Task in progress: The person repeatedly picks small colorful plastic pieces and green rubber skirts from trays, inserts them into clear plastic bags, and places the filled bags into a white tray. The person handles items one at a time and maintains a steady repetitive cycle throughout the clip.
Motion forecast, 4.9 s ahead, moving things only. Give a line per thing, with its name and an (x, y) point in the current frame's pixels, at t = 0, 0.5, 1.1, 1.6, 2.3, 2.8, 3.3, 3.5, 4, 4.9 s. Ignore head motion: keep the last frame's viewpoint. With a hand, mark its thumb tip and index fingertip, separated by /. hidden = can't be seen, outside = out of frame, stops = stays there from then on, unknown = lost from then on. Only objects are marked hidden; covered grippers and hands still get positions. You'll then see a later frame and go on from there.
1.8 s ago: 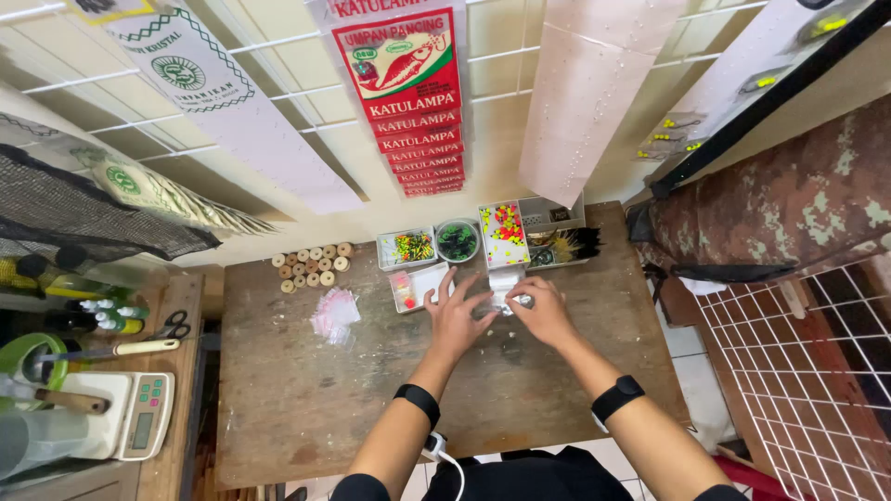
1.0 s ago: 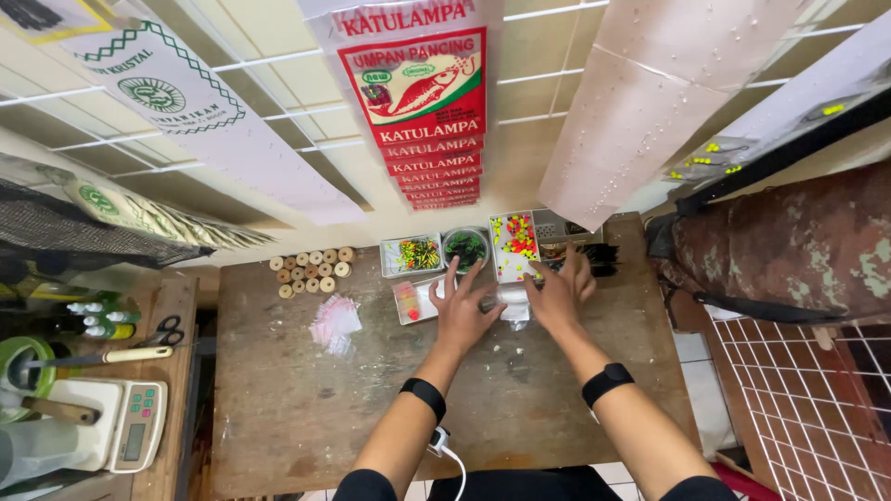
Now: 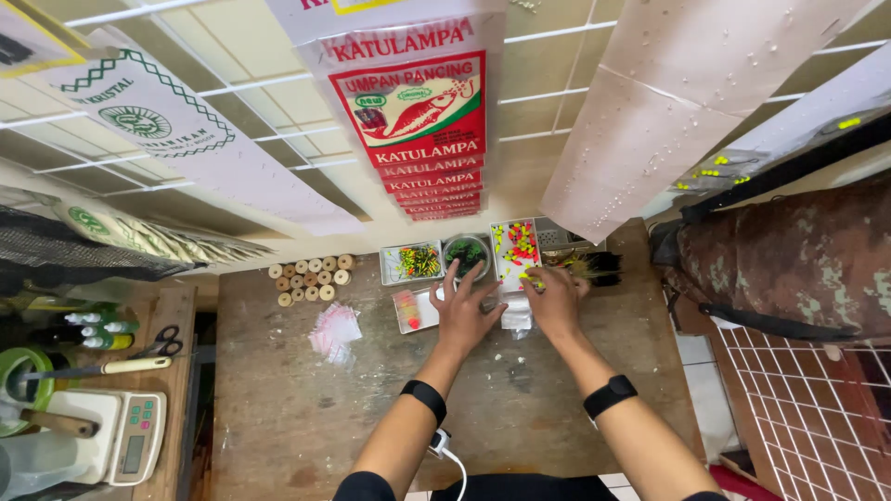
small clear zip bag: (490, 301) (492, 306) (489, 308) (482, 304) (484, 306) (476, 307) (475, 310) (474, 313) (482, 324) (412, 347)
small yellow plastic bead: (525, 277) (506, 299) (491, 302) (478, 304) (482, 305) (475, 307) (472, 309) (472, 311) (478, 323) hidden
small yellow plastic bead: hidden hidden hidden hidden hidden hidden hidden (499, 290) (485, 320) hidden
left hand: (505, 311)/(498, 286) (505, 314)/(497, 292) (505, 317)/(497, 294) (496, 314)/(488, 291) (496, 316)/(488, 293) (490, 316)/(482, 293) (488, 320)/(480, 296) (487, 322)/(478, 298) (492, 332)/(483, 311) (400, 350)/(402, 344)
right hand: (523, 282)/(530, 273) (515, 302)/(516, 297) (526, 277)/(531, 267) (512, 301)/(514, 295) (515, 291)/(517, 278) (506, 270)/(508, 266) (508, 275)/(509, 266) (502, 299)/(501, 288) (501, 322)/(494, 308) (422, 347)/(423, 340)

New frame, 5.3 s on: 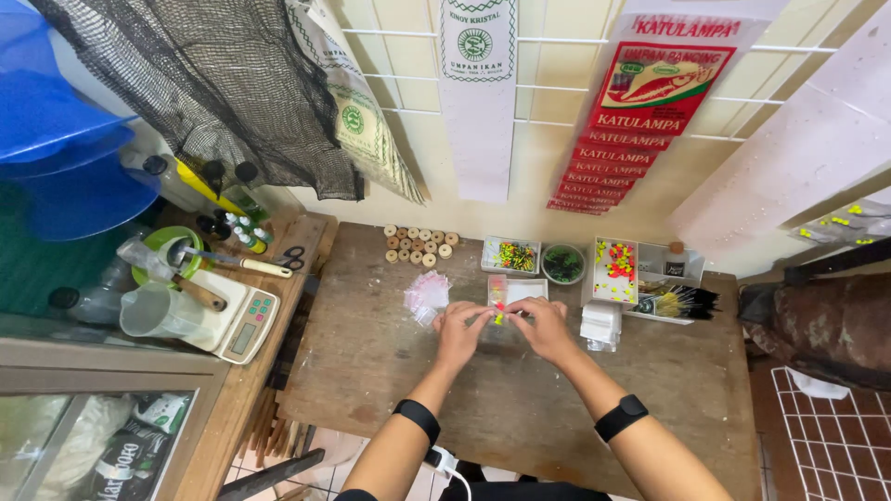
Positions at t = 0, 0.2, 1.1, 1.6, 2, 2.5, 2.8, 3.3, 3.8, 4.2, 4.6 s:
small clear zip bag: (498, 316) (501, 317) (503, 323) (503, 328) (501, 324) (500, 299) (501, 299) (495, 292) stops
small clear zip bag: hidden hidden hidden hidden hidden hidden hidden hidden (413, 308) (419, 312) (469, 321)
left hand: (490, 315)/(491, 312) (491, 317)/(492, 314) (497, 324)/(495, 318) (498, 330)/(495, 322) (493, 328)/(492, 318) (489, 327)/(489, 301) (488, 327)/(488, 302) (454, 330)/(447, 304) (401, 340)/(393, 314) (411, 331)/(397, 310) (463, 317)/(463, 312)
right hand: (508, 317)/(507, 312) (510, 315)/(509, 313) (511, 320)/(515, 314) (508, 327)/(510, 325) (510, 324)/(513, 321) (510, 302)/(512, 301) (511, 303)/(511, 302) (474, 315)/(478, 293) (421, 321)/(431, 311) (430, 322)/(433, 316) (477, 332)/(481, 324)

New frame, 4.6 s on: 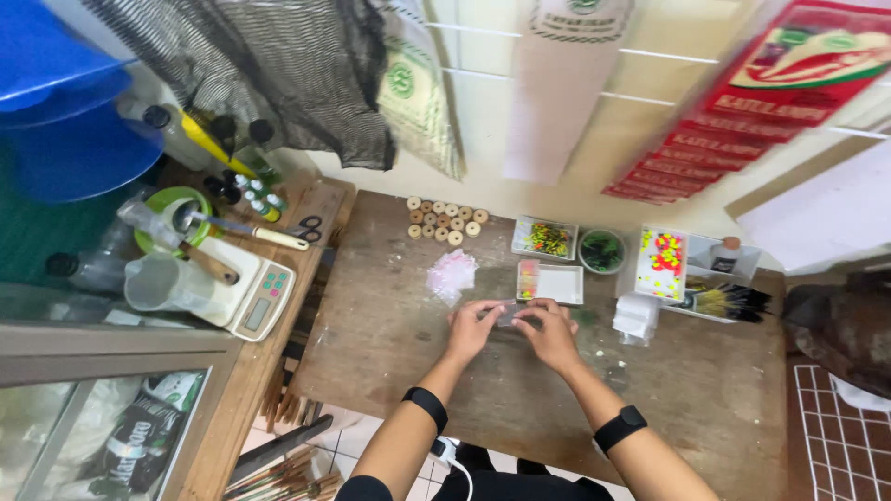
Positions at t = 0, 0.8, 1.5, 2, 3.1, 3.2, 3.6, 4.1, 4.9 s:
small clear zip bag: (507, 315) (655, 362) (673, 356) (664, 356) (670, 363) (670, 364) (670, 362) (658, 361) (649, 331)
left hand: (502, 310)/(501, 304) (646, 359)/(641, 352) (679, 378)/(674, 342) (674, 373)/(675, 345) (673, 364)/(667, 358) (673, 364)/(667, 359) (684, 398)/(700, 354) (672, 378)/(678, 355) (654, 348)/(656, 322)
right hand: (515, 326)/(518, 318) (664, 366)/(664, 350) (682, 361)/(686, 359) (675, 361)/(672, 354) (673, 363)/(675, 360) (671, 363)/(674, 361) (667, 363)/(669, 360) (666, 365)/(670, 362) (683, 336)/(690, 324)

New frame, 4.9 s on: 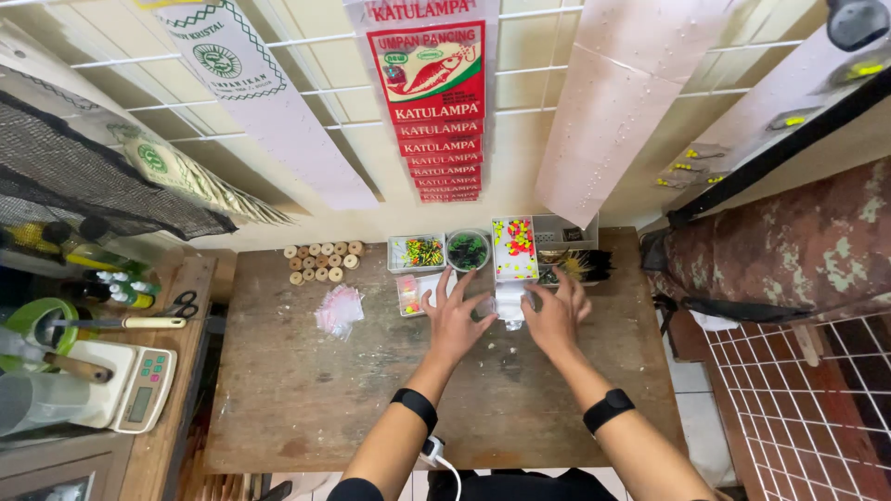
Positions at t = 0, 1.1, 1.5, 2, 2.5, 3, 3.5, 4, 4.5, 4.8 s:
small clear zip bag: (484, 308) (491, 293) (485, 293) (475, 297) (488, 295) (502, 292) (502, 290) (497, 293) (500, 307) (483, 317)
small yellow plastic bead: hidden hidden hidden (472, 297) (485, 295) (499, 291) (500, 288) (494, 289) (496, 307) hidden
left hand: (495, 321)/(488, 298) (502, 299)/(495, 277) (496, 303)/(489, 281) (488, 307)/(480, 289) (500, 305)/(491, 284) (515, 303)/(506, 279) (516, 300)/(506, 280) (509, 303)/(499, 280) (510, 317)/(499, 294) (495, 324)/(483, 303)
right hand: (523, 303)/(527, 291) (505, 294)/(508, 287) (507, 288)/(508, 279) (502, 271)/(503, 267) (508, 286)/(512, 282) (531, 285)/(534, 273) (531, 268)/(536, 262) (520, 278)/(523, 273) (516, 301)/(520, 297) (502, 317)/(504, 312)

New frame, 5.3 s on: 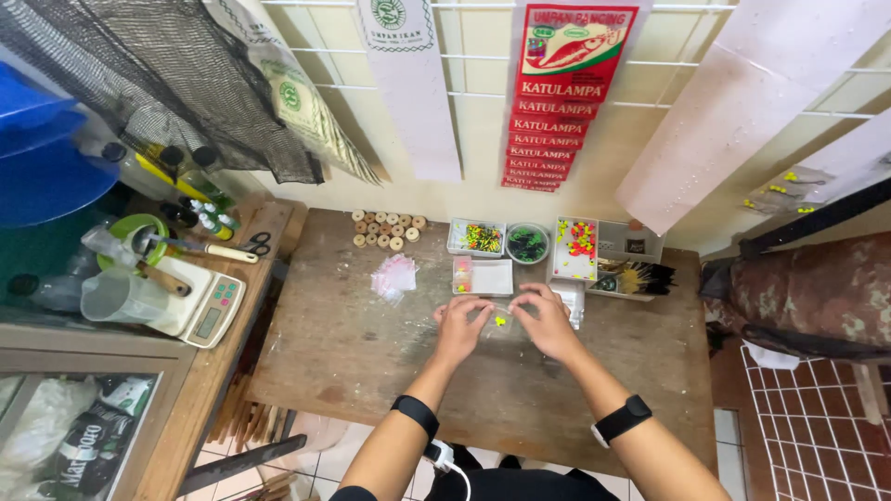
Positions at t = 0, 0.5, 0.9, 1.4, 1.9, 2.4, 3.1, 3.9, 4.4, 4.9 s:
small clear zip bag: (501, 316) (478, 308) (475, 311) (471, 292) (462, 278) stops
small clear zip bag: hidden hidden hidden hidden hidden hidden hidden (376, 282) (380, 289) (453, 306)
left hand: (491, 311)/(489, 307) (469, 306)/(467, 302) (465, 310)/(464, 303) (448, 302)/(444, 282) (442, 302)/(439, 273) (448, 305)/(448, 271) (380, 312)/(370, 285) (364, 312)/(354, 290) (371, 301)/(355, 284) (447, 300)/(450, 297)
right hand: (513, 311)/(515, 306) (482, 310)/(487, 300) (475, 308)/(478, 303) (474, 293)/(477, 291) (465, 280)/(466, 278) (466, 287)/(469, 282) (395, 296)/(403, 286) (384, 292)/(391, 283) (390, 299)/(394, 295) (457, 305)/(461, 290)

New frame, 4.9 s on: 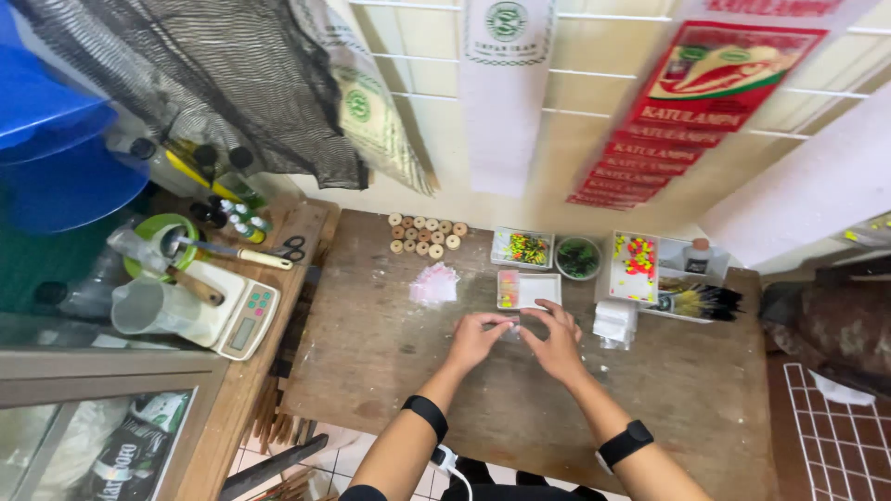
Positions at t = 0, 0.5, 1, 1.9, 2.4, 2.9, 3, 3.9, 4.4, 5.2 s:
small clear zip bag: (512, 330) (609, 355) (640, 367) (639, 368) (637, 374) (631, 377) (634, 375) (629, 360) stops
left hand: (508, 325)/(509, 320) (604, 348)/(602, 340) (640, 364)/(632, 356) (636, 369)/(630, 360) (638, 372)/(636, 361) (627, 378)/(629, 359) (632, 380)/(633, 364) (637, 382)/(639, 352) (642, 380)/(651, 354) (636, 375)/(643, 354)
right hand: (519, 331)/(523, 314) (622, 353)/(623, 347) (656, 369)/(656, 362) (656, 374)/(658, 363) (650, 378)/(653, 368) (646, 385)/(645, 379) (646, 382)/(645, 378) (651, 364)/(652, 358) (643, 370)/(643, 367) (638, 366)/(641, 362)

